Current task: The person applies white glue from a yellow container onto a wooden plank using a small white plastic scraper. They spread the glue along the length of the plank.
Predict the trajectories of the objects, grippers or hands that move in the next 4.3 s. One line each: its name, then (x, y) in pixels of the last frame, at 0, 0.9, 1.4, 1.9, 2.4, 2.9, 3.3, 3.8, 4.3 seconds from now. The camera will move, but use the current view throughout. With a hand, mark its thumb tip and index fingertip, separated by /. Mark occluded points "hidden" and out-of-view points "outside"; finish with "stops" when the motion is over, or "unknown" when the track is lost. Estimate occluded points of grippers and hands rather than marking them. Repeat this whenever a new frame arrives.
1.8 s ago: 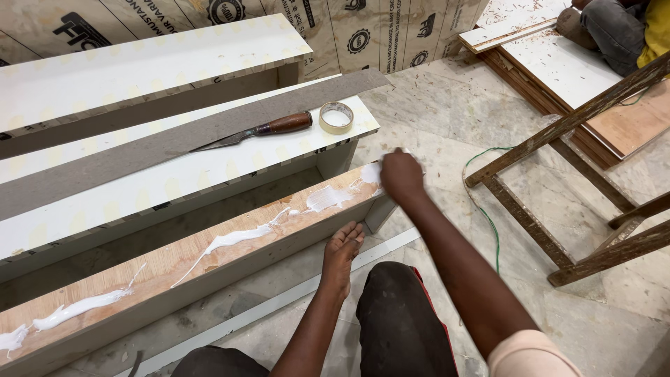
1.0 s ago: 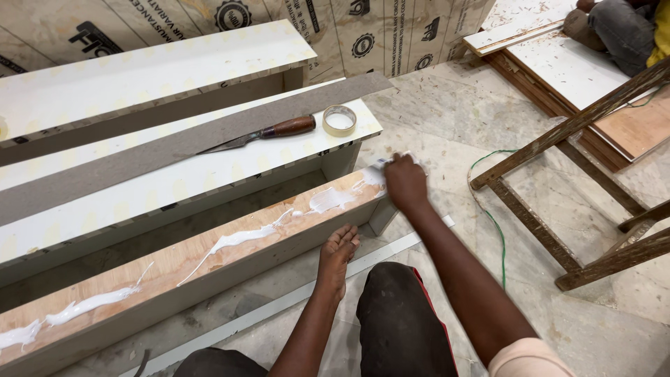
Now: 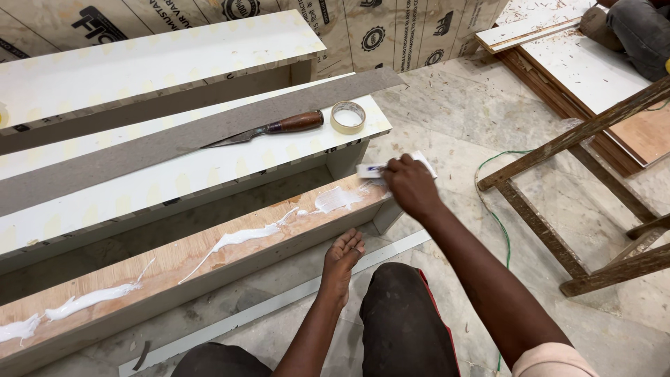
small white plastic scraper with blue logo: (393, 168) (325, 196) (324, 200) (228, 229) (309, 197) (404, 167) (354, 163) (373, 154) (366, 187)
left hand: (362, 249)/(353, 231) (362, 254)/(359, 236) (352, 250)/(346, 232) (330, 257)/(323, 237) (335, 259)/(327, 242) (343, 264)/(335, 245) (341, 258)/(334, 238) (328, 264)/(322, 242) (329, 275)/(325, 251)
right hand: (390, 178)/(387, 174) (343, 200)/(348, 197) (342, 207)/(337, 200) (248, 219)/(240, 220) (325, 199)/(311, 200) (407, 166)/(400, 161) (355, 172)/(361, 173) (371, 164)/(375, 163) (360, 200)/(367, 200)

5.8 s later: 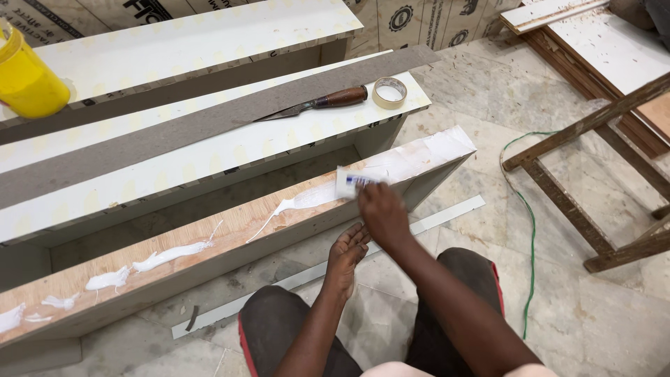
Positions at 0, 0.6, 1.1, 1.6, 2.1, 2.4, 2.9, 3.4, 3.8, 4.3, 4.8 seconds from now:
small white plastic scraper with blue logo: (359, 181) (375, 174) (307, 183) (193, 203) (245, 207) (287, 186) (301, 160) (306, 179) (281, 210) (307, 196) (338, 188)
left hand: (364, 247)/(363, 226) (361, 258)/(362, 237) (351, 248)/(349, 233) (313, 252)/(307, 232) (314, 248)/(307, 227) (312, 244)/(304, 221) (309, 217)/(306, 209) (308, 234)/(311, 230) (316, 244)/(317, 234) (338, 239)/(340, 227) (356, 237)/(358, 228)
right hand: (366, 198)/(363, 185) (377, 186)/(379, 186) (309, 200)/(314, 200) (216, 198)/(209, 196) (256, 203)/(242, 205) (304, 187)/(280, 193) (320, 157)/(295, 161) (324, 176)/(298, 180) (302, 214)/(275, 218) (331, 191)/(305, 197) (362, 186)/(337, 187)

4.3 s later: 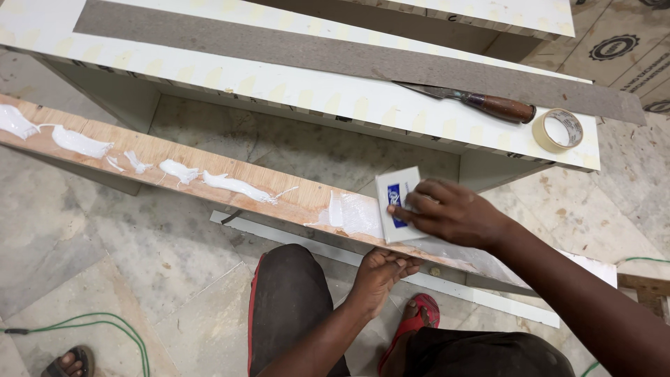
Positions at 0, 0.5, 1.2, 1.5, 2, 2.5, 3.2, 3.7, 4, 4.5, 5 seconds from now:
small white plastic scraper with blue logo: (401, 204) (436, 215) (509, 217) (487, 229) (516, 229) (543, 240) (563, 345) (561, 345) (560, 336) (533, 320) (441, 275)
left hand: (402, 262)/(410, 250) (422, 274)/(430, 265) (438, 285)/(447, 277) (447, 292)/(457, 281) (445, 293)/(456, 282) (444, 294)/(455, 280) (445, 299)/(456, 285) (466, 335)/(472, 326) (457, 329)/(463, 319) (447, 323)/(455, 314) (416, 320)/(420, 313)
right hand: (427, 214)/(399, 205) (462, 229)/(437, 215) (511, 236)/(488, 214) (503, 245)/(481, 226) (522, 251)/(496, 226) (554, 258)/(534, 233) (558, 352)/(572, 353) (561, 352)/(577, 357) (556, 340)/(566, 345) (535, 330)/(548, 327) (429, 287)/(434, 289)

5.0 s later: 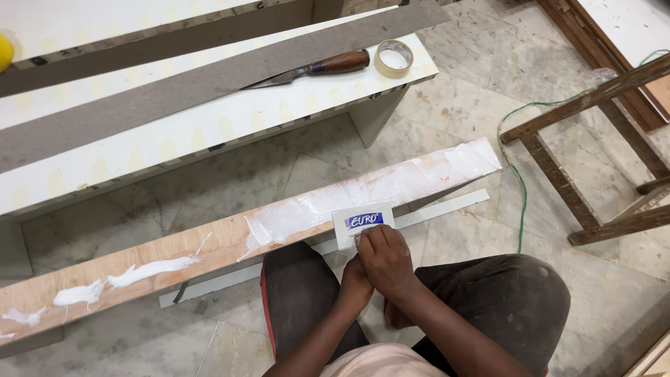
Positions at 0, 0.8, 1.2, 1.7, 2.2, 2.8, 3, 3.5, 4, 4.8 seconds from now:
small white plastic scraper with blue logo: (363, 224) (402, 201) (507, 176) (469, 156) (487, 153) (377, 193) (448, 172) (239, 229) (453, 150) (405, 172)
left hand: (379, 269)/(379, 262) (400, 263)/(403, 256) (425, 242)/(423, 224) (432, 250)/(427, 232) (419, 254)/(418, 236) (394, 253)/(385, 240) (384, 255)/(378, 238) (346, 286)/(349, 268) (328, 323)/(335, 301) (319, 330)/(329, 307)
right hand: (360, 240)/(364, 239) (410, 209)/(416, 213) (510, 175)/(511, 168) (468, 158)/(468, 159) (483, 161)/(483, 167) (387, 198)/(390, 199) (441, 172)/(442, 175) (264, 249)/(265, 239) (454, 156)/(456, 156) (394, 171)/(396, 173)

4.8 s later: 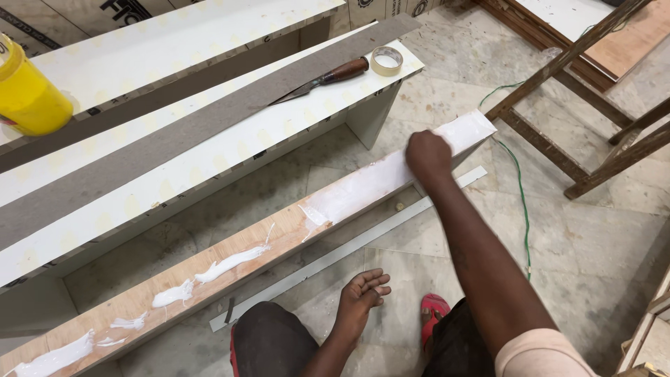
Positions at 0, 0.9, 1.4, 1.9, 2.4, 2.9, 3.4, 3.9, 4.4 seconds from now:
small white plastic scraper with blue logo: (416, 143) (236, 232) (218, 259) (231, 225) (240, 228) (281, 181) (313, 165) (300, 194) (331, 208)
left hand: (380, 290)/(381, 272) (370, 294)/(370, 275) (326, 279)/(326, 262) (276, 284)/(270, 268) (274, 272)/(267, 258) (278, 270)/(272, 256) (288, 265)/(283, 250) (282, 264)/(279, 249) (279, 267)/(276, 250)
right hand: (407, 145)/(408, 147) (255, 249)/(255, 241) (231, 250)/(220, 250) (250, 224)/(241, 230) (264, 222)/(255, 224) (305, 181)/(282, 189) (333, 169)/(306, 173) (320, 189)/(295, 190) (345, 211)/(318, 209)

